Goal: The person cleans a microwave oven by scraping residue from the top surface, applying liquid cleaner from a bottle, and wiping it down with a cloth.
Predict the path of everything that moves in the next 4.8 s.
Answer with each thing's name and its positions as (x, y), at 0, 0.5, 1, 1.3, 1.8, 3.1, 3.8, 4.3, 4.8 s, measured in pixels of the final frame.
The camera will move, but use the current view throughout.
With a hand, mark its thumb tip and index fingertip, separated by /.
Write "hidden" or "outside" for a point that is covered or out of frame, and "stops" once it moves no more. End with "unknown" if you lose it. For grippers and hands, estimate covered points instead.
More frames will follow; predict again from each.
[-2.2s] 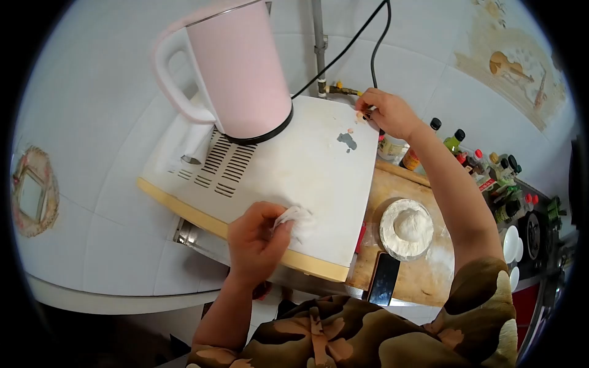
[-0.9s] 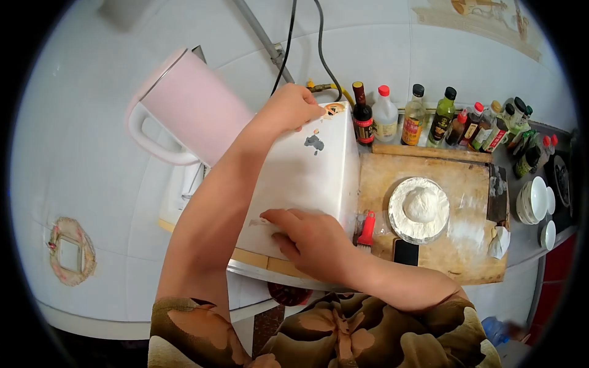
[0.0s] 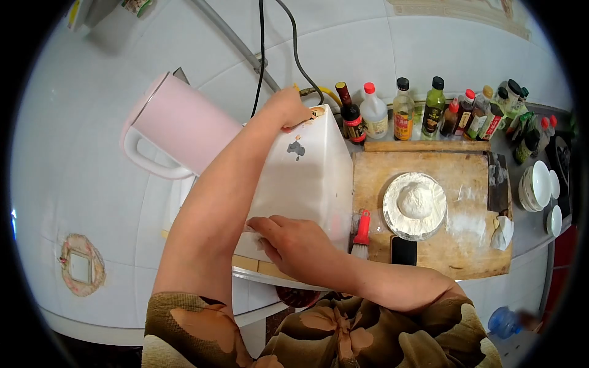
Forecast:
crumpled white wipe: (254, 237) (256, 237) (254, 236) (253, 238) (256, 238) (251, 234) (278, 209) (282, 204) (300, 166)
orange and black sticker: (315, 113) (315, 113) (315, 113) (315, 113) (317, 113) (200, 273) (266, 302) hidden hidden
left hand: (303, 116)/(295, 117) (302, 114)/(294, 118) (308, 110)/(302, 115) (307, 92)/(295, 101) (306, 109)/(302, 114) (191, 275)/(188, 273) (260, 303)/(259, 300) (261, 302)/(254, 297) (218, 282)/(210, 275)
right hand: (266, 243)/(256, 227) (267, 242)/(256, 227) (266, 242)/(256, 226) (265, 242)/(254, 226) (267, 242)/(256, 227) (262, 239)/(254, 222) (277, 220)/(279, 194) (283, 215)/(284, 192) (298, 164)/(289, 149)

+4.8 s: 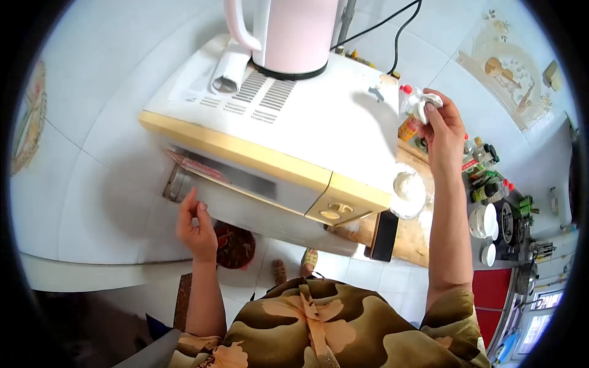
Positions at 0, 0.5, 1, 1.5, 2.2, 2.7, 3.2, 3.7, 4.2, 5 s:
crumpled white wipe: (426, 106) (391, 70) (364, 74) (377, 71) (302, 215) (326, 116) (325, 139) (356, 136) (351, 139) (340, 154)
left hand: (200, 205)/(192, 191) (277, 114)/(281, 89) (316, 204)/(333, 194) (326, 210)/(349, 217) (318, 189)/(337, 194) (312, 196)/(334, 202) (308, 191)/(329, 198) (198, 225)/(210, 222) (212, 229)/(198, 227) (153, 122)/(128, 95)
right hand: (429, 104)/(423, 91) (400, 71)/(392, 62) (373, 74)/(364, 68) (384, 67)/(377, 60) (314, 210)/(300, 197) (336, 113)/(329, 107) (332, 137)/(324, 126) (360, 133)/(353, 123) (356, 133)/(349, 122) (352, 151)/(343, 142)

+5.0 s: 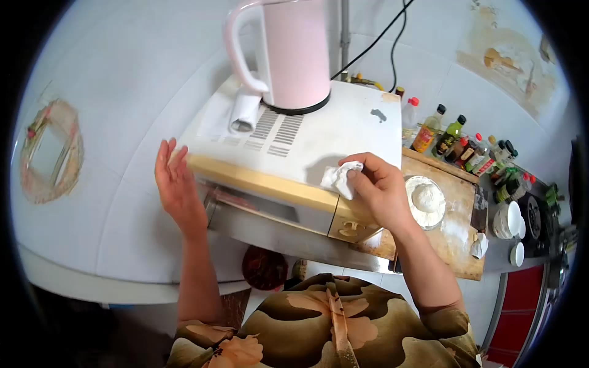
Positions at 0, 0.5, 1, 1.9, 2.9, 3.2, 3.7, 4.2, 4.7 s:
crumpled white wipe: (341, 178) (343, 173) (347, 173) (351, 170) (358, 173) stops
pink electric kettle: (293, 55) (292, 54) (294, 51) (336, 59) (338, 54) stops
left hand: (184, 165)/(161, 144) (257, 49)/(239, 40) (267, 44)/(260, 43) (298, 46)/(290, 43) (283, 69)/(280, 68) (284, 84)/(280, 84) (287, 88)/(285, 88) (294, 86)/(292, 86) (292, 73)/(288, 73)
right hand: (350, 174)/(343, 167) (352, 170)/(345, 162) (353, 168)/(347, 157) (359, 166)/(352, 155) (367, 168)/(360, 156) stops

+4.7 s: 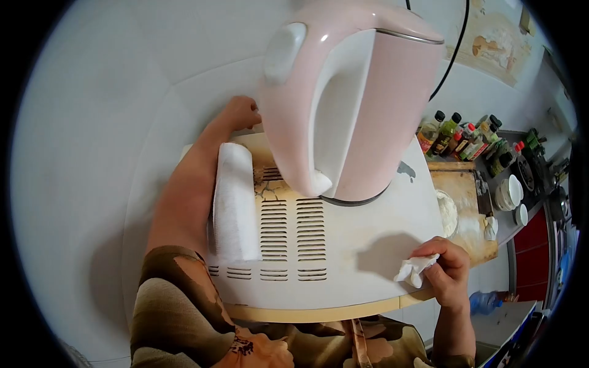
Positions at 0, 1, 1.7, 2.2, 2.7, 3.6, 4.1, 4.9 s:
crumpled white wipe: (415, 269) (406, 276) (367, 262) (382, 243) stops
white cleaner bottle: hidden (154, 129) (159, 329) outside (524, 306) (491, 366) (521, 335) (533, 249)
white bottle cap: hidden (102, 92) hidden hidden hidden hidden hidden (562, 233)
left hand: (262, 119)/(255, 119) (100, 74)/(102, 80) unknown
right hand: (425, 267)/(417, 255) (419, 279)/(411, 273) (396, 274)/(385, 258) (430, 357)/(458, 273) (497, 327)/(515, 247) outside/(496, 338) (497, 360)/(488, 300) (504, 279)/(507, 208)

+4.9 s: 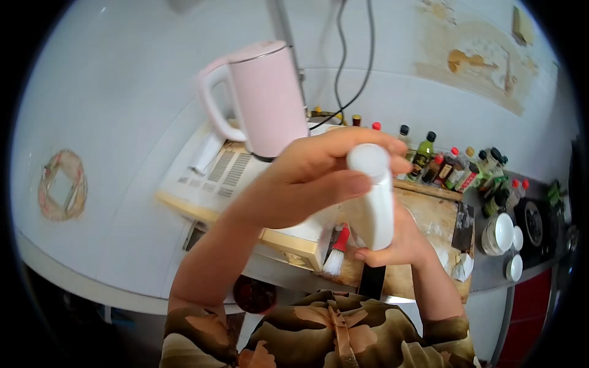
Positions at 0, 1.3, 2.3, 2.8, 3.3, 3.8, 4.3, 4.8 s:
pink electric kettle: (267, 99) (267, 99) (267, 99) (267, 99) (267, 99) (244, 110) (245, 110) (250, 113)
white cleaner bottle: (374, 210) (296, 168) (327, 168) (322, 173) (343, 165) (349, 169) (362, 168) (370, 165)
white bottle cap: (368, 161) (256, 110) (259, 105) (268, 104) (204, 104) (229, 112) (216, 105) (207, 113)
left hand: (379, 184)/(391, 146) (259, 140)/(273, 112) (269, 125)/(272, 85) (282, 120)/(263, 92) (201, 101)/(204, 97) (238, 119)/(231, 107) (227, 110)/(217, 100) (214, 116)/(208, 107)
right hand: (361, 258)/(364, 171) (300, 223)/(321, 144) (306, 220)/(327, 141) (308, 223)/(320, 139) (319, 218)/(342, 151) (321, 211)/(351, 155) (342, 207)/(365, 149) (356, 203)/(373, 144)

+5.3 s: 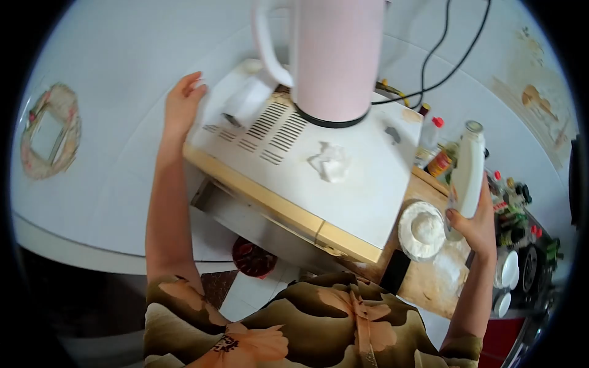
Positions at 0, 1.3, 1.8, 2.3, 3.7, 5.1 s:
crumpled white wipe: (331, 163) (354, 132) (389, 122) (388, 120) (391, 117) (392, 115)
white cleaner bottle: (467, 179) (451, 161) (437, 159) (429, 157) (428, 158) (434, 152)
left hand: (203, 86)/(201, 76) (354, 144)/(350, 138) (389, 122)/(381, 121) (387, 120)/(379, 122) stops
right hand: (451, 215)/(470, 160) (448, 200)/(455, 145) (442, 194)/(442, 143) (441, 193)/(436, 143) stops

